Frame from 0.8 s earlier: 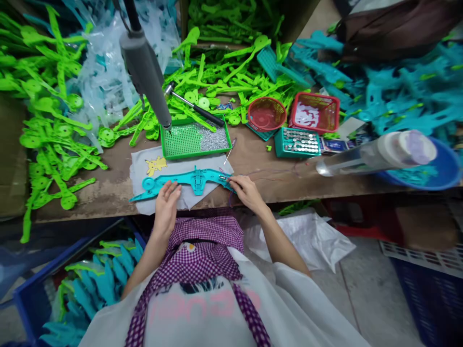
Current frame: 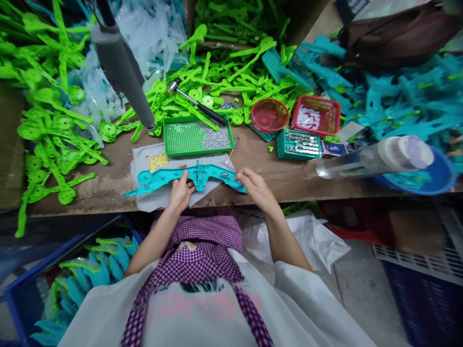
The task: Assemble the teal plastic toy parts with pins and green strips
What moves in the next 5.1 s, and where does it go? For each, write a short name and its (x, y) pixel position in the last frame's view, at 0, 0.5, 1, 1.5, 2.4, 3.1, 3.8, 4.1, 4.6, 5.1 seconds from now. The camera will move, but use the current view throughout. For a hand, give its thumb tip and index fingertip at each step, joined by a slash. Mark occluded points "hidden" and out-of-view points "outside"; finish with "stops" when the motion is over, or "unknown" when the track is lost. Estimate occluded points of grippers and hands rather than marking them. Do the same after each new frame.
left hand: (191, 168)/(189, 168) (192, 173)/(186, 164) (191, 172)/(185, 163) (192, 174)/(185, 163) (200, 183)/(189, 165) (196, 185)/(193, 186) (184, 176)/(184, 177) (182, 174)/(181, 175) (182, 172)/(181, 176) (184, 177)/(182, 177)
right hand: (237, 175)/(236, 184) (222, 177)/(221, 179) (219, 178)/(219, 181) (217, 177)/(218, 179) (209, 181)/(208, 181) (204, 180)/(203, 180) (207, 175)/(205, 174) (206, 176)/(206, 176) (206, 174)/(201, 172) (205, 178)/(203, 173)

